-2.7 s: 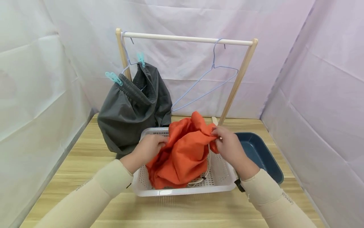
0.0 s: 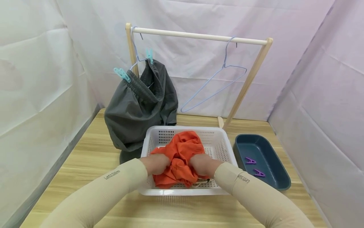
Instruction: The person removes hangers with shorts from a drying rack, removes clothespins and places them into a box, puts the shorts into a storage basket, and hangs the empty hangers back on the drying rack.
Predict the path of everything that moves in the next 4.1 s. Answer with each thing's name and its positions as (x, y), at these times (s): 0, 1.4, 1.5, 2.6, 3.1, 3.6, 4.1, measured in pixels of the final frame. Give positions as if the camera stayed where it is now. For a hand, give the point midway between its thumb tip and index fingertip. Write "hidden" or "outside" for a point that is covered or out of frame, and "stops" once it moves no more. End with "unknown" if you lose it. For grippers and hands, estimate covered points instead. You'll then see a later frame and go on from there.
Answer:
left hand: (165, 171) (152, 141) (148, 138) (111, 105) (107, 98) (114, 96) (113, 94)
right hand: (192, 172) (203, 168) (206, 168) (230, 165) (235, 168) (238, 167) (239, 167)

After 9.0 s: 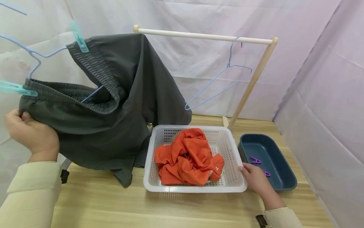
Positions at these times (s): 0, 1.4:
dark gray shorts: (111, 117) (116, 127)
light blue wire hanger: (35, 56) (57, 41)
turquoise clothespin: (79, 37) (110, 35)
turquoise clothespin: (17, 89) (22, 67)
left hand: (21, 109) (22, 90)

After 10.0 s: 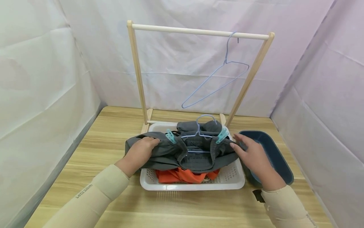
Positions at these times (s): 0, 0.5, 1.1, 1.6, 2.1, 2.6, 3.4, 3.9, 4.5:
turquoise clothespin: (222, 135) (221, 135) (221, 137) (221, 137) (222, 136) (223, 134) (229, 129) (241, 129) (252, 129)
right hand: (233, 140) (225, 130) (225, 133) (225, 134) (227, 134) (226, 133) (233, 129) (244, 128) (253, 128)

